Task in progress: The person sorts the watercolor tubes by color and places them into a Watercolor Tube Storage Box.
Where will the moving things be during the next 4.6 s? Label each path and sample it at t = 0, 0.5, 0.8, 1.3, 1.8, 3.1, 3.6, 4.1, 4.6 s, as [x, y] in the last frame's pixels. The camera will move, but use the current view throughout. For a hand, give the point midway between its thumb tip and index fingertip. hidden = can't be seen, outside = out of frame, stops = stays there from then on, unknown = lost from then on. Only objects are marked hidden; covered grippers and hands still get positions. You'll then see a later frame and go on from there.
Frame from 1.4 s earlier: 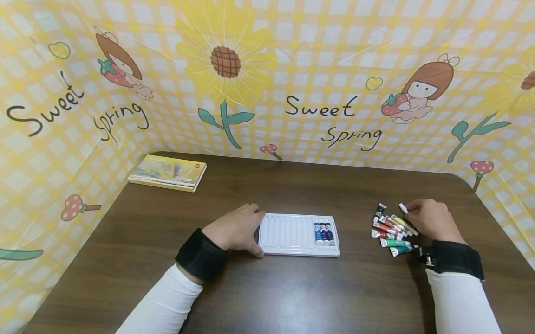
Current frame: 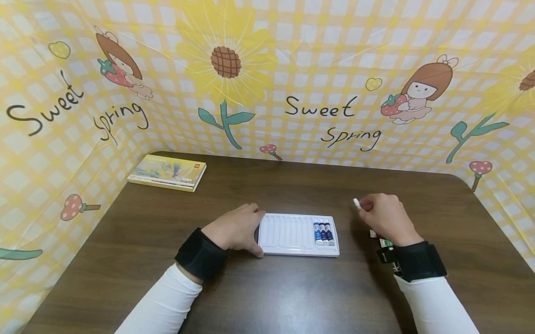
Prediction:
white paint tube: [359, 206] [331, 214] [320, 219] [312, 228] stops
right hand: [350, 208] [323, 216] [312, 222] [303, 228] [302, 229] [302, 232] [303, 231] [340, 214] [368, 212]

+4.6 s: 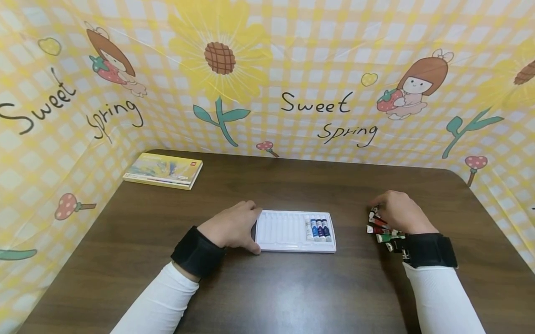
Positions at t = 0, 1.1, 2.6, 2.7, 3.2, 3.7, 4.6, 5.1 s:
black paint tube: [374, 212] [366, 207] [353, 206] [349, 206] [326, 212] [307, 219] [304, 227] [303, 228]
right hand: [365, 209] [356, 208] [343, 205] [340, 206] [318, 213] [297, 220] [294, 227] [295, 228]

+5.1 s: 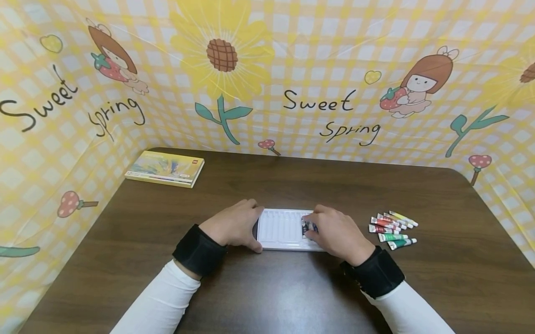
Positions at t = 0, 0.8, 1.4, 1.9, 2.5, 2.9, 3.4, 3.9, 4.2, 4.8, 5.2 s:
lemon yellow paint tube: [404, 218] [404, 218] [403, 218] [402, 218] [404, 215] [408, 217] [412, 215] [413, 212] [411, 210] stops
right hand: [296, 226] [298, 226] [352, 205] [392, 212] [394, 212] [396, 208] [404, 208] [407, 214] [405, 211] stops

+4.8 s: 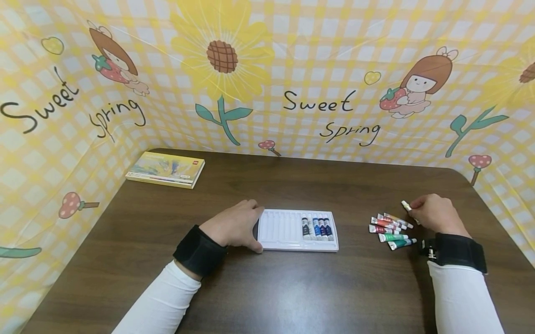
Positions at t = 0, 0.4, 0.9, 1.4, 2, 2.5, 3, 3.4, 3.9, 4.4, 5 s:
lemon yellow paint tube: [410, 210] [410, 209] [405, 206] [378, 199] [339, 206] [316, 217] [305, 222] [301, 224] stops
right hand: [403, 211] [403, 210] [398, 209] [370, 203] [332, 208] [310, 219] [297, 222] [293, 222] stops

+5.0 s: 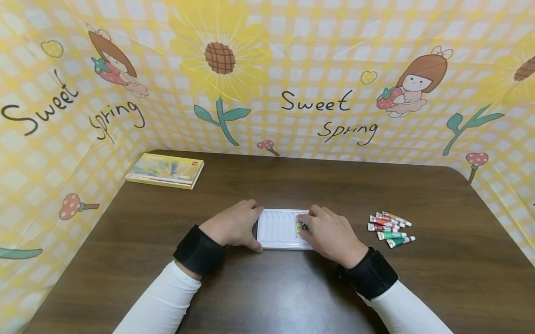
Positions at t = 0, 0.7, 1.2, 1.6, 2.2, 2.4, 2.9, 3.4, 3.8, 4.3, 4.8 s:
ochre paint tube: [396, 218] [395, 218] [394, 218] [396, 215] [395, 209] [396, 207] [399, 208] [397, 210] [397, 209] [395, 207] [378, 202]
right hand: [291, 225] [334, 210] [388, 216] [389, 213] [387, 209] [387, 205] [393, 208] [392, 210] [390, 211] [388, 209] [369, 205]

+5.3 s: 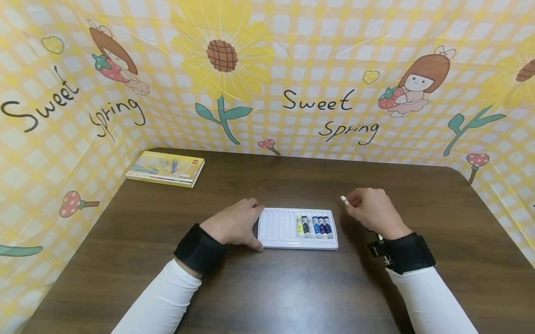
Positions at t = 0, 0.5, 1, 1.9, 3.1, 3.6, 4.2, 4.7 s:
ochre paint tube: [347, 202] [314, 213] [295, 221] [294, 224] stops
right hand: [339, 204] [305, 214] [286, 219] [283, 223] [284, 224] [283, 224] [306, 210] [351, 204]

